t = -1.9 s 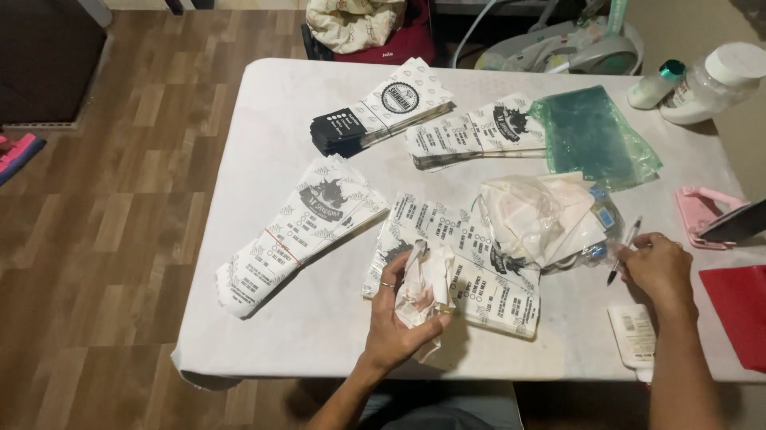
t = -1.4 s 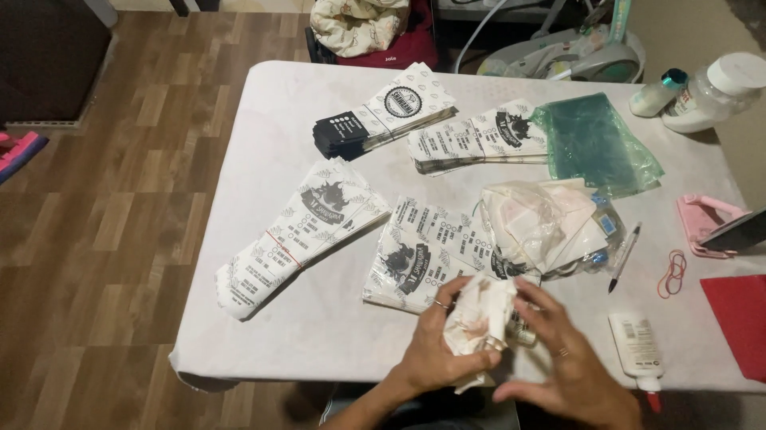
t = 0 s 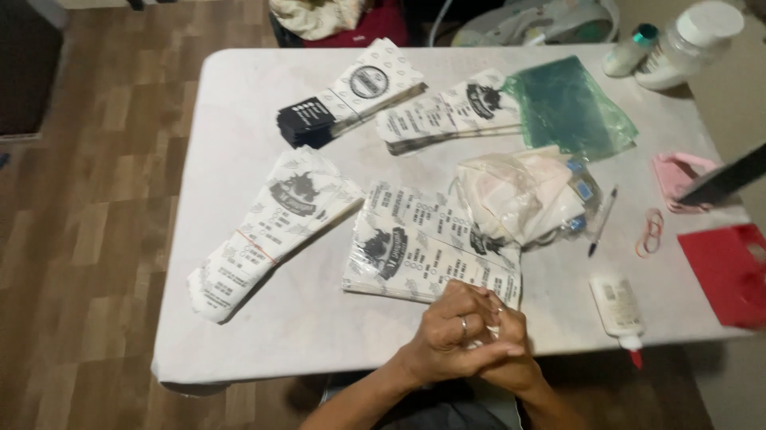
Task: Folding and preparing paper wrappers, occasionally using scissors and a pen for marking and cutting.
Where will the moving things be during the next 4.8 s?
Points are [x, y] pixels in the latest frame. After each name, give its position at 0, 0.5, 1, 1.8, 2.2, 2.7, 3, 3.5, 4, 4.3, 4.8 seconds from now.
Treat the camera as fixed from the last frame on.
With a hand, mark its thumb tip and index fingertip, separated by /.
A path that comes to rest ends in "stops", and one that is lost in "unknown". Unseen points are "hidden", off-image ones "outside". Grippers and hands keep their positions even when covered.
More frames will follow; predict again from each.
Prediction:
crumpled white paper wad: [485, 334] [505, 340] [676, 297] [658, 170] [700, 249] [735, 377] outside hidden hidden hidden hidden
clear plastic bag of folded papers: [524, 197] [524, 197] [524, 197] [524, 197] [524, 197] [524, 197] [524, 197] [524, 197] [524, 197] [509, 194] [537, 207]
left hand: [521, 354]/[483, 341] [518, 324]/[499, 332] [472, 314]/[465, 274] [401, 287]/[387, 267] [412, 290]/[409, 282] unknown
right hand: [455, 329]/[465, 300] [463, 360]/[490, 283] [635, 324]/[709, 267] [618, 212]/[689, 150] [651, 273]/[741, 232] [695, 375]/[750, 368] outside outside [510, 201]/[543, 160] [557, 187]/[537, 162] [593, 224]/[567, 237]

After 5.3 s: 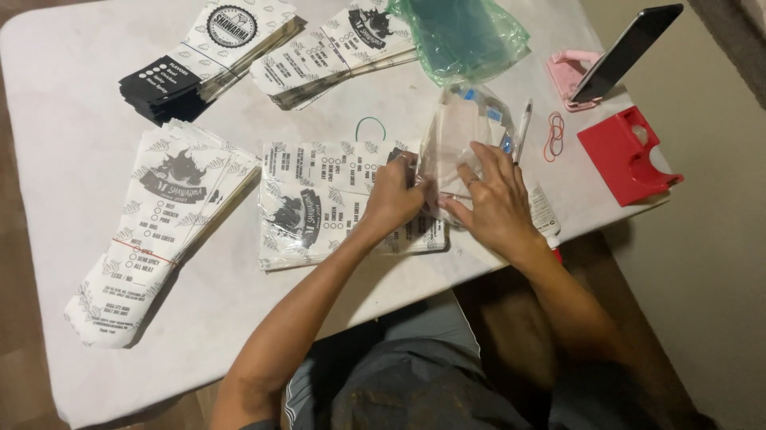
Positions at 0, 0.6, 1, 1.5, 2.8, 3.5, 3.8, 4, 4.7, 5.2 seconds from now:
clear plastic bag of folded papers: [464, 143] [461, 147] [467, 150] [470, 148] [469, 146] [472, 151] [479, 112] [473, 129] stops
white paper sheet with handwriting: hidden hidden hidden hidden hidden [473, 171] [508, 169] [518, 173] [479, 214] [476, 203]
left hand: [431, 183]/[424, 167] [428, 193]/[421, 160] [439, 199]/[427, 159] [433, 193]/[424, 158] [436, 183]/[425, 153] [448, 211]/[429, 149] [486, 219]/[460, 131] [504, 241]/[494, 160] [414, 159]/[408, 185] [404, 161]/[403, 185]
right hand: [445, 198]/[461, 170] [491, 153]/[499, 156] [472, 174]/[468, 169] [489, 155]/[497, 150] [473, 179]/[477, 176] [486, 167]/[492, 170] [565, 161]/[564, 160] [559, 161]/[562, 160] [564, 176]/[563, 176] [559, 170]/[563, 172]

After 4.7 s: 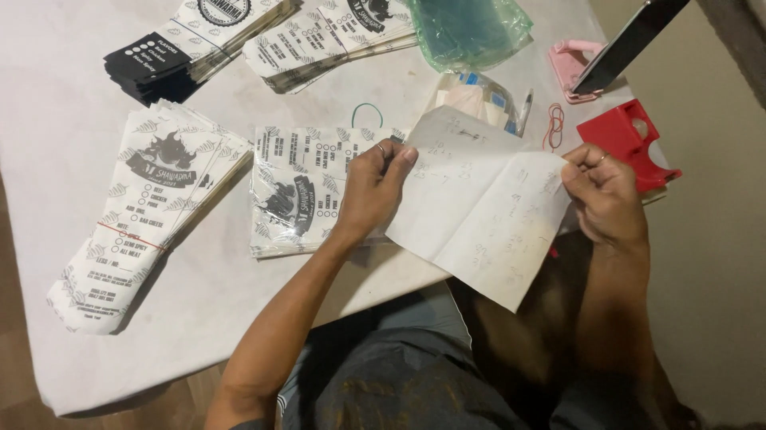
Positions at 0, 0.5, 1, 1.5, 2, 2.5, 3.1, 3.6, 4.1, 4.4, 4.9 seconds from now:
white paper sheet with handwriting: [475, 207] [472, 195] [480, 183] [467, 229] [464, 227] [436, 300] [432, 260] [419, 261] [404, 258] [402, 282] [403, 314]
left hand: [410, 149]/[403, 176] [399, 151]/[398, 176] [409, 180]/[402, 178] [360, 197]/[362, 181] [403, 234]/[388, 209] [430, 309]/[432, 299] [373, 307]/[388, 274] [401, 321]/[364, 253] [375, 273]/[377, 301] [366, 291]/[329, 261] [354, 318]/[346, 335]
right hand: [562, 170]/[561, 170] [556, 164]/[560, 166] [516, 214]/[535, 186] [522, 249]/[517, 256] [516, 243]/[510, 253] [528, 297]/[493, 287] [492, 271]/[513, 226] [472, 279]/[498, 245] [442, 271]/[446, 264] [436, 291]/[453, 290] [442, 303]/[456, 299]

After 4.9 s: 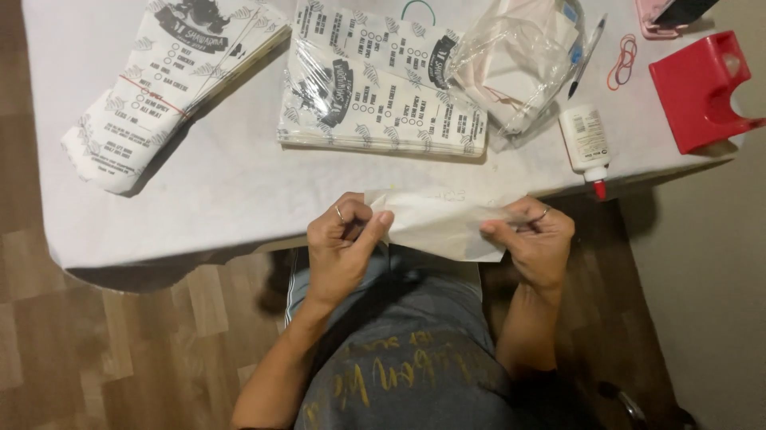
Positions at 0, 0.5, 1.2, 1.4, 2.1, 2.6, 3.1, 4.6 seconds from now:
white paper sheet with handwriting: [439, 223] [436, 228] [438, 240] [436, 243] [446, 246] [443, 237] [446, 242] [441, 238]
left hand: [388, 213]/[376, 231] [382, 221]/[376, 205] [395, 255]/[384, 248] [395, 257]/[375, 257] [392, 252]/[384, 255] [376, 234]/[378, 237] [402, 251]/[388, 238] [416, 206]/[422, 208]
right hand: [481, 222]/[497, 221] [488, 215]/[507, 205] [478, 221]/[500, 215] [478, 222]/[498, 220] [477, 230]/[491, 233] [474, 232]/[490, 233] [477, 234]/[493, 231] [472, 221]/[499, 184]

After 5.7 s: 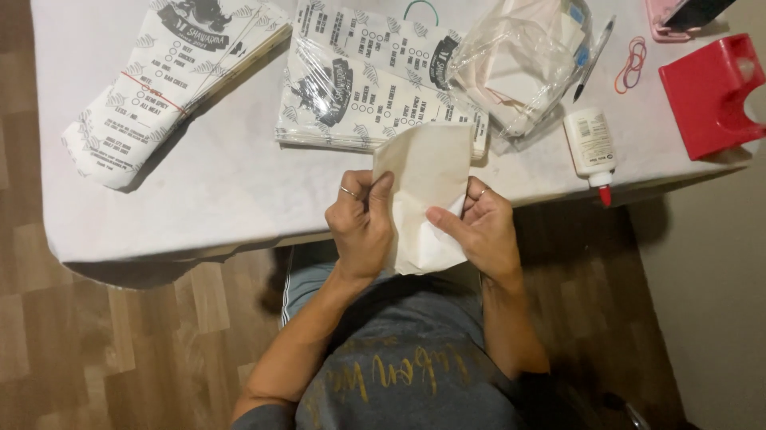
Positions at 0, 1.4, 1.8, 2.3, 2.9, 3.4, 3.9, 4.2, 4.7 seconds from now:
white paper sheet with handwriting: [425, 197] [403, 180] [404, 176] [414, 181] [419, 142] [427, 140] [421, 136] [423, 141] [426, 145]
left hand: [383, 176]/[385, 186] [386, 118]/[366, 75] [379, 113]/[371, 105] [421, 136]/[413, 134] [368, 98]/[360, 94] [384, 157]/[375, 154] [371, 156]/[363, 164] [380, 148]/[368, 165] [378, 159]/[373, 170]
right hand: [427, 205]/[440, 186] [446, 162]/[459, 152] [459, 177]/[463, 136] [442, 148]/[446, 144] [474, 142]/[498, 94] [486, 141]/[508, 112] [476, 157]/[494, 132] [481, 157]/[495, 151] [476, 161]/[497, 123]

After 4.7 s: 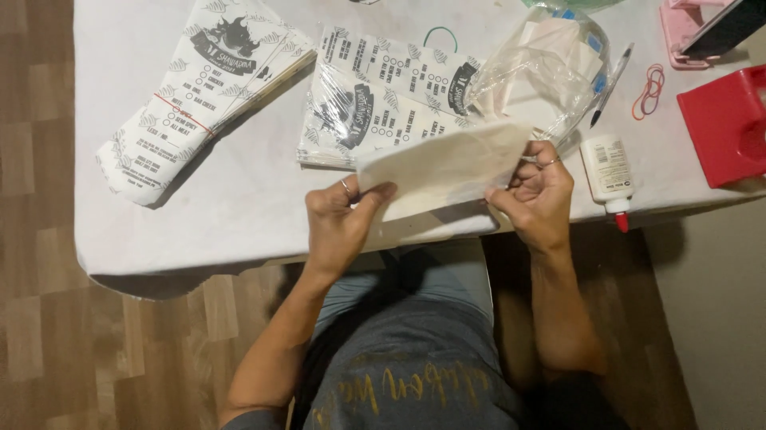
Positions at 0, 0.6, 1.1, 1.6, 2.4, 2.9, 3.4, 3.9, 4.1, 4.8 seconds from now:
white paper sheet with handwriting: [442, 171] [435, 169] [437, 169] [437, 180] [446, 194] [439, 224] [451, 235] [453, 287] [445, 278] [439, 252]
left hand: [394, 185]/[389, 195] [390, 184]/[387, 190] [386, 186]/[381, 196] [396, 177]/[386, 179] [373, 161]/[376, 151] [422, 194]/[421, 197] [436, 214]/[436, 216] [458, 259]/[447, 264] [445, 252]/[435, 259] [434, 225]/[424, 232]
right hand: [490, 187]/[512, 150] [483, 191]/[502, 185] [487, 195]/[505, 190] [483, 203]/[504, 200] [496, 211]/[514, 206] [504, 229]/[515, 223] [520, 247]/[534, 194] [484, 248]/[494, 255] [511, 218]/[518, 225] [518, 230]/[515, 171]

